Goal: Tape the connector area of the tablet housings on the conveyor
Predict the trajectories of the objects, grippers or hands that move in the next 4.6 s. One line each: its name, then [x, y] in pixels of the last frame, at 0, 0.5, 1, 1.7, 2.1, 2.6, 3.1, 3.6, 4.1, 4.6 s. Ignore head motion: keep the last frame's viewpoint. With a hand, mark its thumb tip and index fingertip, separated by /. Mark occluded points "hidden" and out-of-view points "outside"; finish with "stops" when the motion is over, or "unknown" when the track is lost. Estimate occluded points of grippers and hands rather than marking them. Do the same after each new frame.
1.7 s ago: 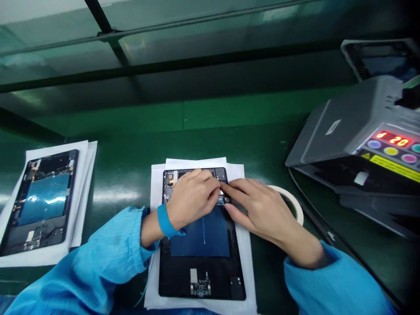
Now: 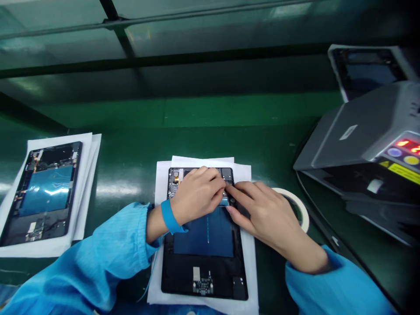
right hand: [229, 204]/[226, 187] [232, 202]/[227, 185] [238, 186]/[235, 177] [233, 184]/[232, 177] [233, 184]/[231, 177] [232, 184]/[230, 179] [231, 188]/[227, 187] [232, 196]/[226, 185] [233, 199]/[228, 191] [234, 198]/[230, 190]

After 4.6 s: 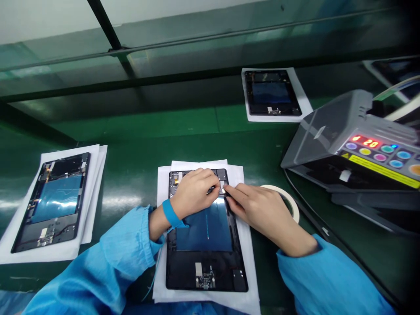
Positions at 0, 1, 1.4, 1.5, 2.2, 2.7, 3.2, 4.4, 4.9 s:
open tablet housing on white sheets: [205, 232] [205, 232] [205, 232] [205, 232] [205, 232] [205, 232] [205, 232] hidden [56, 214]
left hand: [218, 187]/[217, 190] [219, 188]/[217, 191] [218, 187]/[217, 191] [219, 188]/[217, 191] [219, 188]/[217, 191] [219, 188]/[217, 191] [162, 201]/[164, 187] unknown

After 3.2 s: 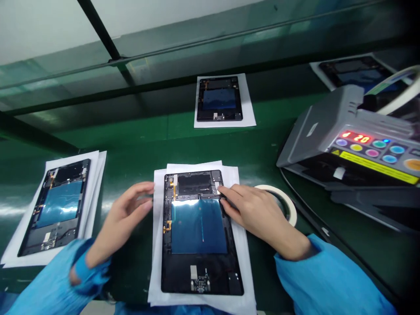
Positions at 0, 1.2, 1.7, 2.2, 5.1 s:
open tablet housing on white sheets: [199, 232] hidden [63, 216] stops

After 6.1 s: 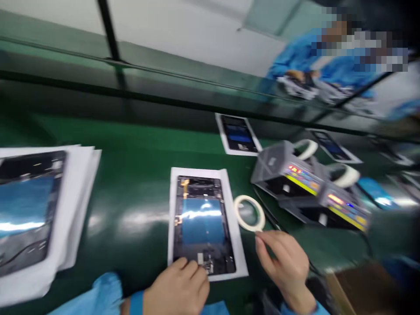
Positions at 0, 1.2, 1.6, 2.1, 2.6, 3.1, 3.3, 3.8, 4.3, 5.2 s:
open tablet housing on a white sheet: [203, 224] [196, 230] [200, 237] stops
left hand: [208, 290]/[204, 285] [204, 297]/[199, 290] [217, 210]/[208, 208] [216, 202]/[209, 204] stops
right hand: [261, 239]/[259, 239] [228, 196]/[224, 196] [225, 201]/[216, 198] [224, 207]/[216, 198] [223, 209]/[216, 200] [221, 212]/[217, 201] [220, 214]/[216, 201] [218, 214]/[216, 202] [218, 210]/[216, 202] [220, 198]/[220, 195]

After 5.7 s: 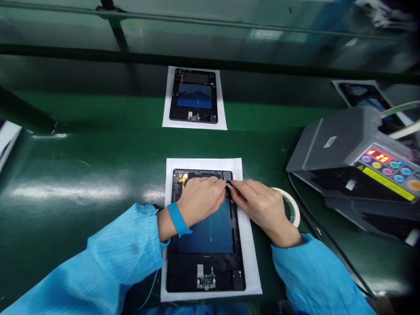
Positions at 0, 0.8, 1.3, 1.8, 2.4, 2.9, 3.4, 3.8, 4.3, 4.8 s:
open tablet housing on a white sheet: [194, 95] [194, 95] [194, 95] [194, 95] [194, 95] [194, 95] [194, 95] [194, 95] [194, 95] [103, 94]
small piece of white tape: hidden hidden outside outside [189, 180] [180, 175] [180, 176] [179, 177] [180, 177] [183, 178]
left hand: [224, 189]/[219, 192] [223, 188]/[218, 191] [219, 184]/[217, 188] [218, 189]/[215, 189] [179, 200]/[182, 180] [180, 200]/[182, 183] [179, 199]/[183, 185] [179, 199]/[182, 186] [178, 200]/[179, 188] [121, 137]/[123, 128]
right hand: [233, 188]/[232, 184] [231, 190]/[229, 191] [331, 227]/[345, 215] [411, 243]/[411, 234] [200, 185]/[197, 179] [189, 177]/[189, 174] [189, 178]/[189, 175] [186, 178]/[187, 176] [188, 184]/[187, 181] [209, 212]/[195, 203]

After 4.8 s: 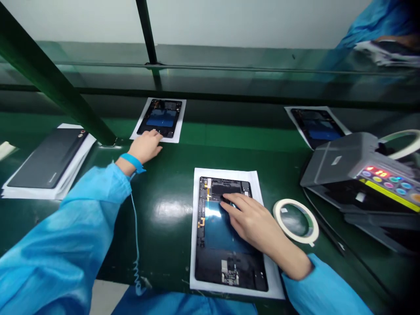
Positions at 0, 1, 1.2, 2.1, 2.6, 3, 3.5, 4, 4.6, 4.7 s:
open tablet housing on a white sheet: [161, 118] [189, 133] [238, 198] [228, 218] [231, 222] stops
small piece of white tape: [360, 197] [360, 197] [360, 197] [361, 192] [267, 189] [261, 189] [263, 185] [259, 188] [255, 200] [256, 199]
left hand: [162, 148]/[163, 142] [178, 151]/[175, 151] [226, 249]/[224, 249] [239, 274]/[237, 277] [249, 229]/[238, 221] [251, 193]/[247, 193] [257, 196]/[249, 198] [245, 189]/[240, 191] [245, 187]/[243, 191] [246, 187]/[244, 191]
right hand: [232, 211]/[220, 203] [242, 212]/[233, 206] [254, 212]/[243, 209] [359, 198]/[360, 191] [274, 196]/[266, 194] [267, 189]/[254, 195] [269, 186]/[261, 197] [266, 189]/[251, 192] [259, 198]/[248, 189] [260, 197]/[249, 189]

